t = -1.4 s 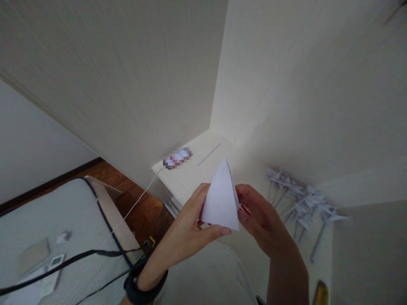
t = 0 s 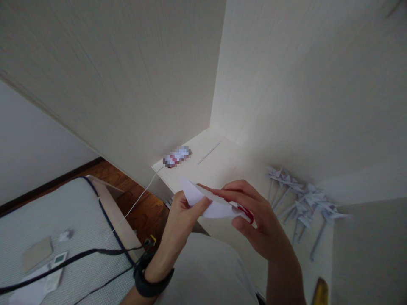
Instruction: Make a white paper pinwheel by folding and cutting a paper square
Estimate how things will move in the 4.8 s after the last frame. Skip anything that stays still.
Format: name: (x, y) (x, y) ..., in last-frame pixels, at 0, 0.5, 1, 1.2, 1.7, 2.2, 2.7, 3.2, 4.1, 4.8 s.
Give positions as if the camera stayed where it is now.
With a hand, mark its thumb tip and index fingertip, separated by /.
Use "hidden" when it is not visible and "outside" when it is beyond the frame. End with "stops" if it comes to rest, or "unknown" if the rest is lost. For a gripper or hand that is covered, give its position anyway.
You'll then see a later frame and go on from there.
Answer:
white paper square: (213, 204) (214, 208) (214, 210) (215, 207) (221, 200) (223, 204) (221, 196) (217, 200) (212, 206) (193, 202)
left hand: (213, 199)/(214, 196) (220, 203)/(218, 202) (215, 195)/(217, 189) (200, 185)/(216, 187) (217, 205)/(212, 208) (219, 209)/(216, 208) (217, 206)/(210, 208) (219, 201)/(217, 194) (218, 200)/(213, 203) (202, 193)/(196, 196)
right hand: (226, 219)/(212, 193) (221, 197)/(215, 197) (218, 200)/(216, 198) (221, 198)/(220, 198) (228, 192)/(227, 193) (224, 196)/(226, 203) (227, 194)/(227, 198) (224, 196)/(226, 203) (220, 200)/(220, 205) (221, 198)/(222, 199)

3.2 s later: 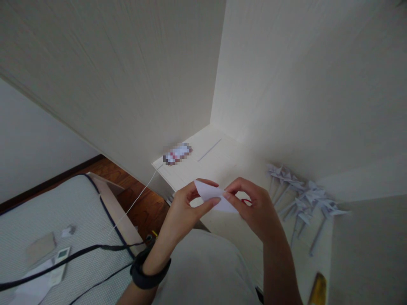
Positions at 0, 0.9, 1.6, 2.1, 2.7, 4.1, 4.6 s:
white paper square: (218, 197) (213, 202) (194, 198) (179, 195) (181, 194) (220, 206) (230, 204)
left hand: (220, 197)/(218, 190) (219, 196)/(214, 200) (203, 189)/(197, 192) (191, 185)/(183, 188) (190, 184)/(180, 186) (218, 199)/(218, 203) (217, 200)/(218, 205)
right hand: (225, 193)/(227, 200) (221, 197)/(221, 201) (223, 195)/(223, 195) (243, 193)/(246, 199) (243, 190)/(247, 189) (227, 197)/(229, 202) (242, 189)/(245, 193)

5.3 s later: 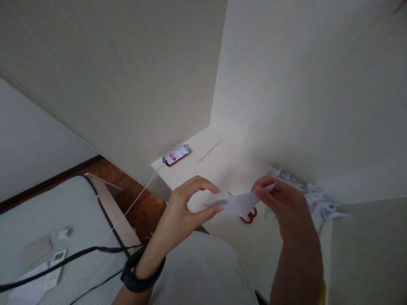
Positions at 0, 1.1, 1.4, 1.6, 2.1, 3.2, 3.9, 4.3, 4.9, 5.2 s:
white paper square: (239, 204) (219, 209) (222, 200) (221, 196) (226, 189) (229, 199) (224, 201) (222, 202) (221, 199) (218, 202)
left hand: (220, 203)/(217, 198) (214, 200)/(214, 206) (212, 189)/(209, 192) (213, 189)/(213, 183) (228, 208)/(220, 178) (209, 188)/(210, 204) (225, 202)/(224, 198) (220, 197)/(217, 197) (219, 196)/(215, 194) (220, 196)/(215, 190)
right hand: (252, 189)/(256, 193) (263, 187)/(265, 191) (235, 203)/(235, 204) (230, 194)/(234, 206) (236, 188)/(244, 199) (233, 189)/(234, 198) (229, 191)/(230, 200) (229, 196)/(229, 197) (231, 197)/(229, 196) (230, 205)/(221, 193)

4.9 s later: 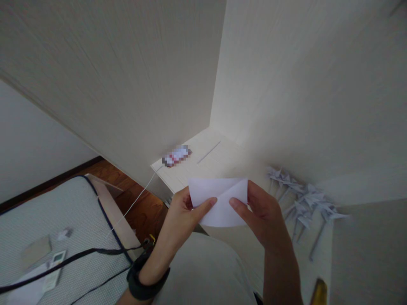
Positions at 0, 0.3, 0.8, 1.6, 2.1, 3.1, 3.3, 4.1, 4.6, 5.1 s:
white paper square: (219, 200) (216, 203) (215, 204) (218, 201) (223, 207) (221, 215) (221, 214) (217, 213) (208, 190) (201, 171)
left hand: (217, 198)/(214, 195) (218, 197)/(213, 191) (199, 182)/(212, 182) (219, 197)/(214, 179) (216, 196)/(220, 189) (220, 208)/(218, 200) (216, 199)/(213, 195) (202, 187)/(199, 207) (197, 184)/(199, 193) (185, 170)/(188, 166)
right hand: (229, 199)/(227, 197) (227, 206)/(219, 194) (226, 210)/(213, 199) (222, 216)/(219, 187) (234, 193)/(229, 197) (228, 193)/(229, 201) (229, 189)/(230, 197) (230, 190)/(232, 200) (238, 188)/(238, 190) (238, 204)/(240, 199)

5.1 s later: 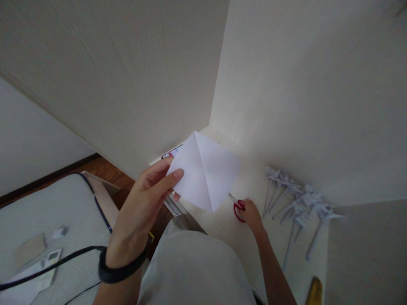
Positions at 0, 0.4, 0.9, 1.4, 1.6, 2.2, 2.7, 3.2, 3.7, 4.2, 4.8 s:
white paper square: (204, 170) (203, 162) (223, 179) (226, 181) (226, 179) (225, 178) (212, 161) (193, 136) (199, 137) (208, 140) (205, 141)
red-handled scissors: (238, 207) (239, 193) hidden hidden hidden hidden (303, 198) (240, 213) (229, 223) (220, 216) (221, 216)
left hand: (188, 170)/(190, 165) (182, 160)/(185, 156) (206, 176)/(207, 176) (204, 180)/(205, 179) (206, 179)/(205, 179) (220, 203)/(217, 215) (213, 191)/(209, 216) (200, 174)/(199, 201) (200, 177)/(198, 204) (204, 180)/(198, 208) (204, 181)/(199, 208)
right hand: (237, 204)/(239, 199) (234, 197)/(232, 198) (242, 190)/(259, 188) (247, 190)/(266, 192) (247, 190)/(263, 190) (246, 190)/(257, 189) (276, 193)/(266, 193) (240, 218)/(219, 211) (227, 227)/(219, 223) (220, 222)/(214, 220) (215, 220)/(215, 221)

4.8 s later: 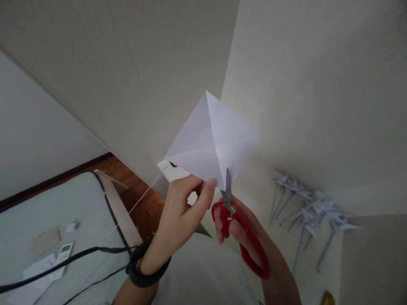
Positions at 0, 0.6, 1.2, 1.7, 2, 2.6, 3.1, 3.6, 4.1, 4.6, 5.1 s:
white paper square: (214, 143) (213, 143) (217, 142) (216, 142) (215, 143) (213, 143) (211, 145) (216, 147) (225, 146) stops
right hand: (223, 219)/(222, 220) (227, 218)/(223, 223) (224, 216)/(222, 226) (221, 218)/(221, 226) (222, 216)/(221, 226) (222, 220)/(221, 227) (218, 220)/(224, 223) (217, 252)/(217, 223) (232, 234)/(218, 226) (231, 225)/(217, 223) (227, 210)/(216, 222)

